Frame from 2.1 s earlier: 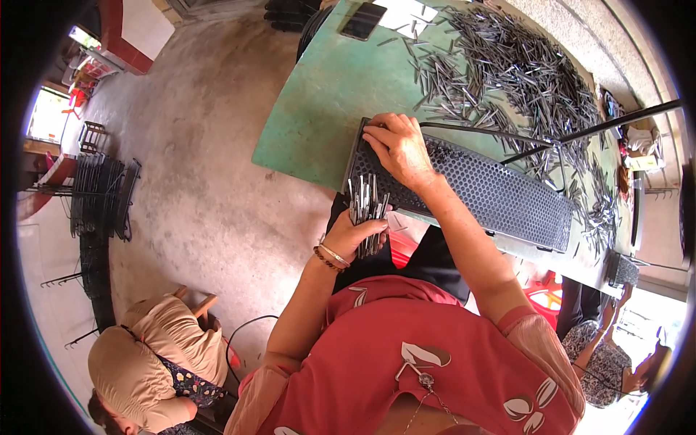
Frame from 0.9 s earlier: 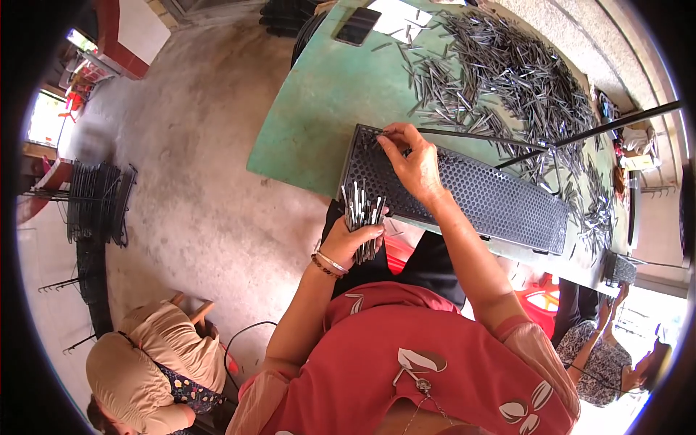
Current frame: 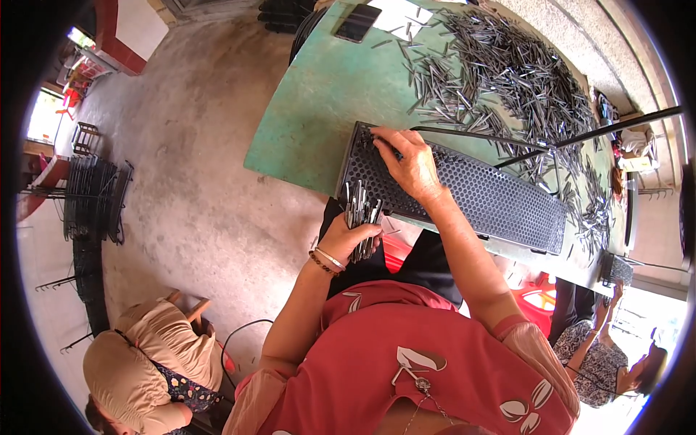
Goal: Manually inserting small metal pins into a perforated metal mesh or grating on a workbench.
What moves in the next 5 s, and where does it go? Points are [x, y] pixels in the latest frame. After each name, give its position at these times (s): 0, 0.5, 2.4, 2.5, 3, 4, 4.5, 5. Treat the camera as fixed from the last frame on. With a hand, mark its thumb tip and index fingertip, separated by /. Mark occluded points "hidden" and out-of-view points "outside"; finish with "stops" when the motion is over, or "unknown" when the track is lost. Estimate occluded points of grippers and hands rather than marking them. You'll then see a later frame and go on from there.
right hand: [381, 146]/[380, 132] [382, 159]/[379, 150] [367, 137]/[365, 128] [369, 136]/[368, 129] [367, 150]/[364, 138] [388, 136]/[390, 132] [379, 147]/[379, 140] [377, 158]/[382, 150]

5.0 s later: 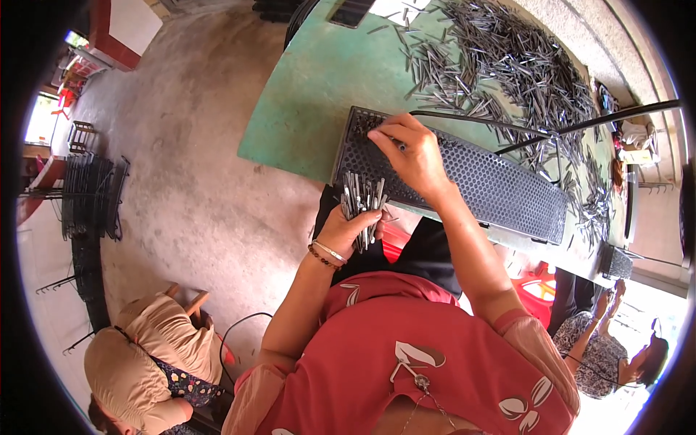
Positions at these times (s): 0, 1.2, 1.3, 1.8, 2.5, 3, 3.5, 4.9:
large bundle of metal pins: [363, 208] [363, 208] [363, 208] [365, 208] [371, 210] [369, 208] [370, 208] [384, 209]
left hand: [378, 213]/[382, 208] [379, 214]/[383, 209] [379, 213]/[383, 210] [380, 215]/[383, 212] [384, 217]/[386, 214] [386, 213]/[390, 209] [386, 205]/[390, 202] [399, 210]/[404, 203]
right hand: [374, 144]/[378, 135] [396, 127]/[398, 120] [394, 128]/[396, 121] [391, 126]/[391, 118] [389, 135]/[388, 125] [391, 147]/[395, 138] [395, 186]/[393, 182] [408, 198]/[406, 194]

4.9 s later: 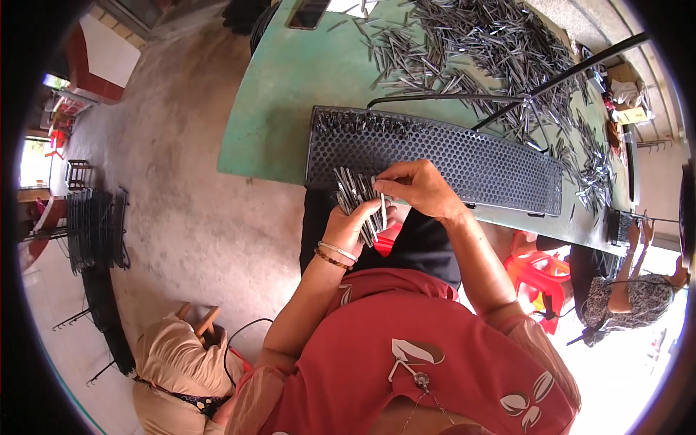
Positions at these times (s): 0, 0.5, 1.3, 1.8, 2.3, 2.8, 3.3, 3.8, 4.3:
small bunch of metal pins: [378, 196] [385, 133] [371, 124] [368, 129] [370, 126] [374, 122] [348, 121] hidden hidden
left hand: [375, 201]/[380, 193] [378, 200]/[380, 196] [377, 204]/[383, 201] [376, 204]/[382, 201] [379, 205]/[384, 204] [379, 205]/[384, 204] [372, 207]/[378, 205] [378, 212]/[382, 210] [379, 212]/[383, 210]
right hand: [380, 188]/[380, 184] [394, 120]/[390, 115] [374, 123]/[375, 114] [373, 126]/[372, 117] [381, 114]/[378, 110] [386, 113]/[384, 104] [353, 123]/[354, 113] [349, 132]/[346, 118] [347, 132]/[343, 120]

